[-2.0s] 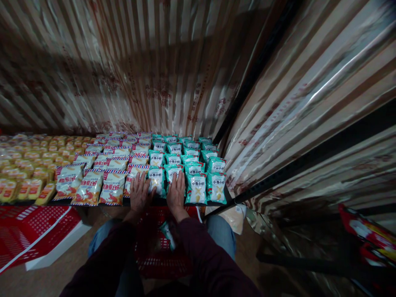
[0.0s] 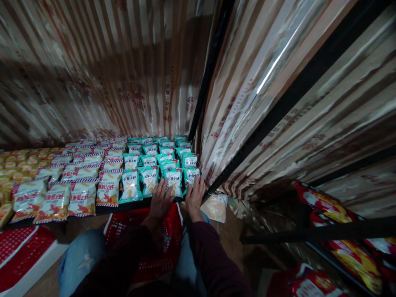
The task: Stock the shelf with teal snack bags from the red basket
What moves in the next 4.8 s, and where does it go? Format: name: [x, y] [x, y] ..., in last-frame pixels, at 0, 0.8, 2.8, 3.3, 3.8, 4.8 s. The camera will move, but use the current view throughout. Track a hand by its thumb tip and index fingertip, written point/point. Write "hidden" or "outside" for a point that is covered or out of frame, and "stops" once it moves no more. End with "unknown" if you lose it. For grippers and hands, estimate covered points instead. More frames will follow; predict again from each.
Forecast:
teal snack bag: [166, 237] hidden hidden hidden [153, 231] [145, 214]

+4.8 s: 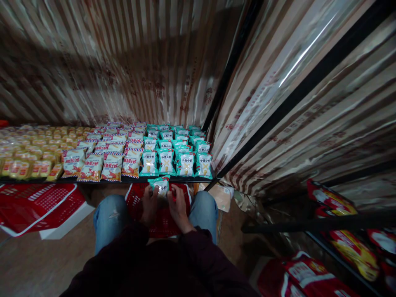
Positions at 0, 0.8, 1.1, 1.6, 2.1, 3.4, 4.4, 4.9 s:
teal snack bag: [161, 188] [170, 185] [174, 182] [171, 181] [170, 179] [170, 183] [172, 181] [168, 180]
left hand: [159, 185]/[157, 186] [166, 174]/[165, 178] [168, 179]/[163, 173] [163, 182]/[166, 178] [168, 180]/[169, 176] [168, 185]/[169, 185] [165, 187]/[161, 181] [164, 181]/[165, 182]
right hand: [170, 192]/[170, 186] [178, 178]/[174, 180] [180, 176]/[178, 179] [178, 177]/[175, 177] [179, 179]/[176, 173] [181, 184]/[181, 177] [172, 186]/[173, 179] [170, 185]/[174, 176]

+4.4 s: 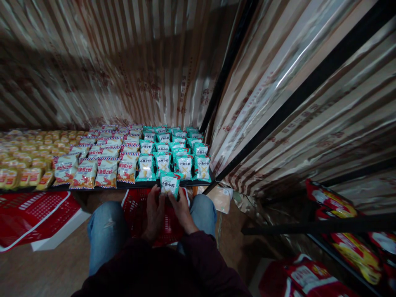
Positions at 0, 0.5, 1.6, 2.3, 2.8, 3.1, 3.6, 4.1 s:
teal snack bag: [169, 186] [165, 186] [163, 171] [163, 171] [163, 170] [163, 167] stops
left hand: [161, 193]/[157, 186] [160, 187]/[161, 187] [160, 173]/[154, 167] [165, 182]/[165, 171] [169, 179]/[167, 169] [171, 177]/[166, 166] [170, 175]/[168, 165] [169, 173]/[167, 163]
right hand: [169, 193]/[170, 184] [167, 191]/[170, 181] [167, 177]/[173, 165] [168, 180]/[170, 168] [180, 171]/[184, 161] [180, 171]/[183, 161] [180, 169]/[183, 160] [179, 168]/[182, 159]

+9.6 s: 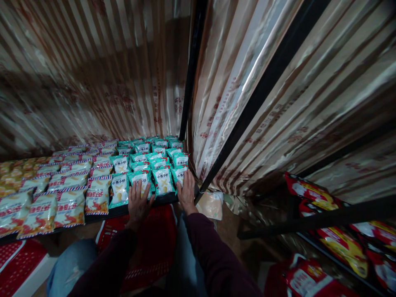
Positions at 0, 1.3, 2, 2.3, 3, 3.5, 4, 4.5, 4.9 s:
left hand: [152, 195]/[150, 184] [157, 192]/[157, 182] [155, 192]/[154, 181] [152, 192]/[151, 181] [151, 192]/[149, 181] [149, 195]/[147, 184] [147, 195]/[144, 183] stops
right hand: [179, 183]/[185, 171] [161, 190]/[159, 180] [159, 189]/[157, 178] [157, 189]/[157, 178] [157, 187]/[156, 177] [156, 189]/[156, 178] [151, 189]/[150, 178] [153, 187]/[153, 176] [155, 186]/[156, 175]

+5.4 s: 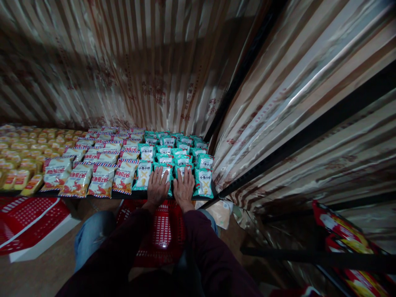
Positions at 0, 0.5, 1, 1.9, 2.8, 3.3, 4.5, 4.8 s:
left hand: [168, 182]/[168, 171] [166, 182]/[165, 170] [169, 177]/[168, 165] [173, 170]/[171, 160] [172, 166]/[172, 157] [173, 166]/[172, 158] [167, 189]/[166, 177] [166, 187]/[166, 176]
right hand: [176, 180]/[178, 170] [177, 180]/[179, 170] [178, 174]/[180, 164] [177, 168]/[180, 159] [176, 161]/[176, 152] [176, 163]/[177, 155] [177, 183]/[178, 173] [178, 184]/[178, 174]

